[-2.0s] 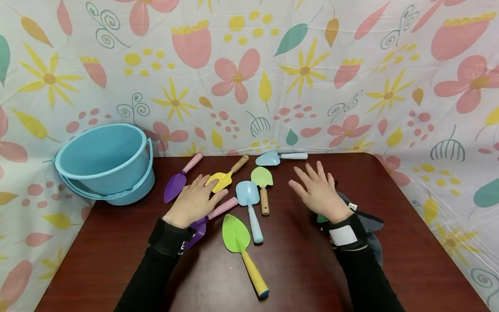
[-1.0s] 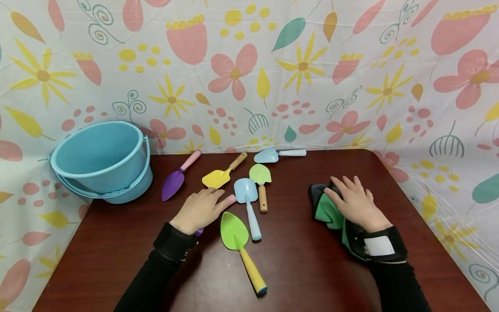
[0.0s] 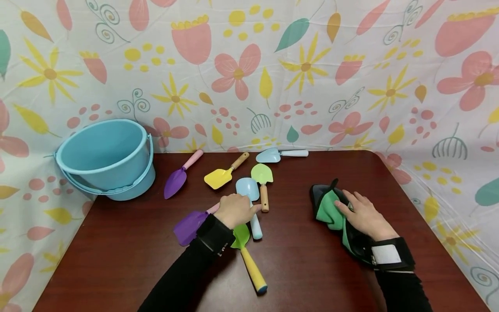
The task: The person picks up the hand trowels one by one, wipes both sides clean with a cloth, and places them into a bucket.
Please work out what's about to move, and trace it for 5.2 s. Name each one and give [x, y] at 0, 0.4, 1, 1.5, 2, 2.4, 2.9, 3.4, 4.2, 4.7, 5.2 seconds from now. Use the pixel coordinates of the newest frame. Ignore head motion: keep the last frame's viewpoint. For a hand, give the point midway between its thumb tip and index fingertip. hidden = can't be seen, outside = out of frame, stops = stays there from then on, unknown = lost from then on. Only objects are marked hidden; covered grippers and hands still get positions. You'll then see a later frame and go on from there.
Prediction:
light blue trowel with rounded blade: [249, 199] [249, 199] [247, 200] [243, 195] [239, 174] [245, 167] [244, 168] [240, 173] [250, 166] stops
green and dark gray cloth: [342, 220] [342, 218] [335, 220] [332, 215] [308, 180] [283, 162] [266, 153] [260, 157] [274, 158] [284, 155] [275, 155]
left hand: [260, 212] [264, 214] [256, 212] [247, 205] [243, 186] [246, 178] [252, 174] [253, 170] [255, 175] stops
right hand: [347, 197] [339, 200] [333, 209] [335, 199] [319, 166] [297, 149] [274, 149] [264, 155] [281, 149] [293, 145] [287, 145]

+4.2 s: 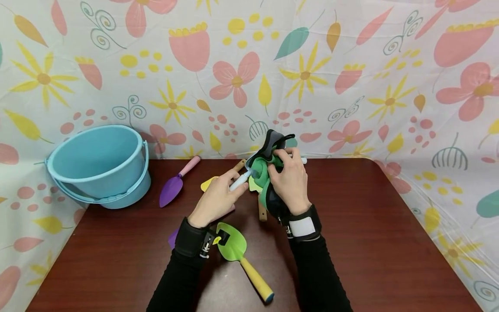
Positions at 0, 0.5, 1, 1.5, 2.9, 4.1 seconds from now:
light blue trowel with rounded blade: [247, 175] [248, 176] [249, 176] [237, 182] [252, 176] [251, 174]
green and dark gray cloth: [270, 173] [280, 170] [271, 170] [253, 179] [273, 169] [286, 169]
right hand: [279, 158] [292, 154] [285, 154] [264, 166] [284, 154] [299, 150]

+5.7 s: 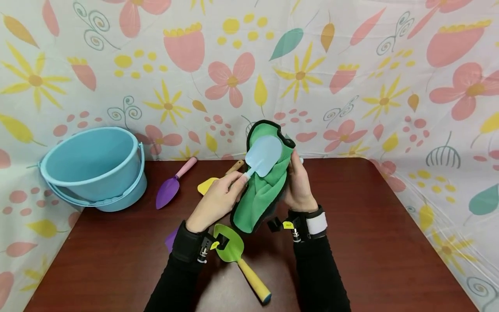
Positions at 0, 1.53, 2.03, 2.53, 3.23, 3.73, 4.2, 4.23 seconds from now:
light blue trowel with rounded blade: [253, 169] [255, 175] [247, 166] [247, 170] [251, 179] [253, 181] [254, 174] [254, 173]
green and dark gray cloth: [264, 180] hidden [266, 191] [276, 184] [281, 180] [280, 183] hidden hidden
left hand: [255, 184] [254, 189] [249, 179] [247, 182] [250, 191] [252, 194] [254, 187] [254, 187]

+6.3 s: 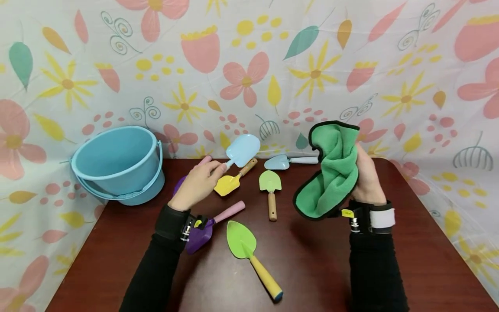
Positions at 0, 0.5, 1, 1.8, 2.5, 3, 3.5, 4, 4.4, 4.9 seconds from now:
light blue trowel with rounded blade: [232, 161] [192, 154] [146, 139] [120, 153] [127, 164] hidden hidden hidden hidden [108, 174]
green and dark gray cloth: [331, 171] [348, 187] [364, 203] [368, 225] [372, 233] [371, 235] [368, 238] [363, 238] [363, 237] [356, 231]
left hand: [233, 172] [193, 163] [145, 151] [121, 160] [129, 170] [125, 174] [129, 171] [131, 160] [147, 156] [207, 205]

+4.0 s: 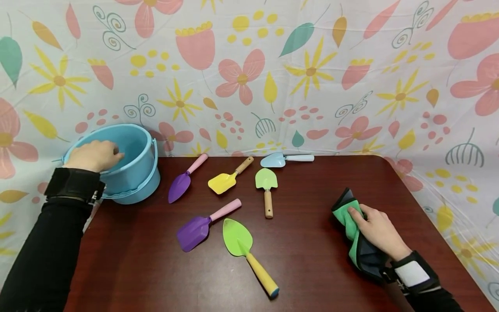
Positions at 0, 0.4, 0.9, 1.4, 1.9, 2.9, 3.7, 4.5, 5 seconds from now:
green and dark gray cloth: [358, 235] [357, 234] [351, 228] [337, 220] [329, 216] [316, 211] [301, 188] [274, 172] [272, 175]
green trowel with yellow handle: [249, 255] [249, 255] [249, 255] [249, 255] [249, 255] [248, 249] [246, 202] [250, 169] [251, 167]
left hand: [125, 158] [141, 154] [203, 203] [249, 239] [270, 248] [254, 257] [249, 208] [255, 175] [259, 172]
right hand: [364, 215] [364, 215] [357, 210] [344, 204] [334, 201] [322, 195] [309, 175] [282, 150] [271, 158]

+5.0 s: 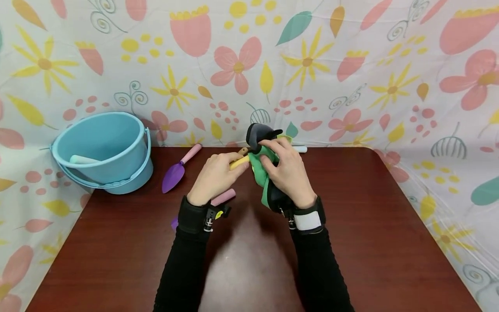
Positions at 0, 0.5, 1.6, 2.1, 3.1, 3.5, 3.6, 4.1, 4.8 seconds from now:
green and dark gray cloth: [268, 166] [269, 164] [291, 158] [290, 156] [265, 165] [277, 161] [281, 161] [296, 159] [282, 160]
right hand: [268, 149] [270, 148] [298, 138] [300, 135] [265, 148] [282, 142] [285, 141] [304, 137] [288, 140]

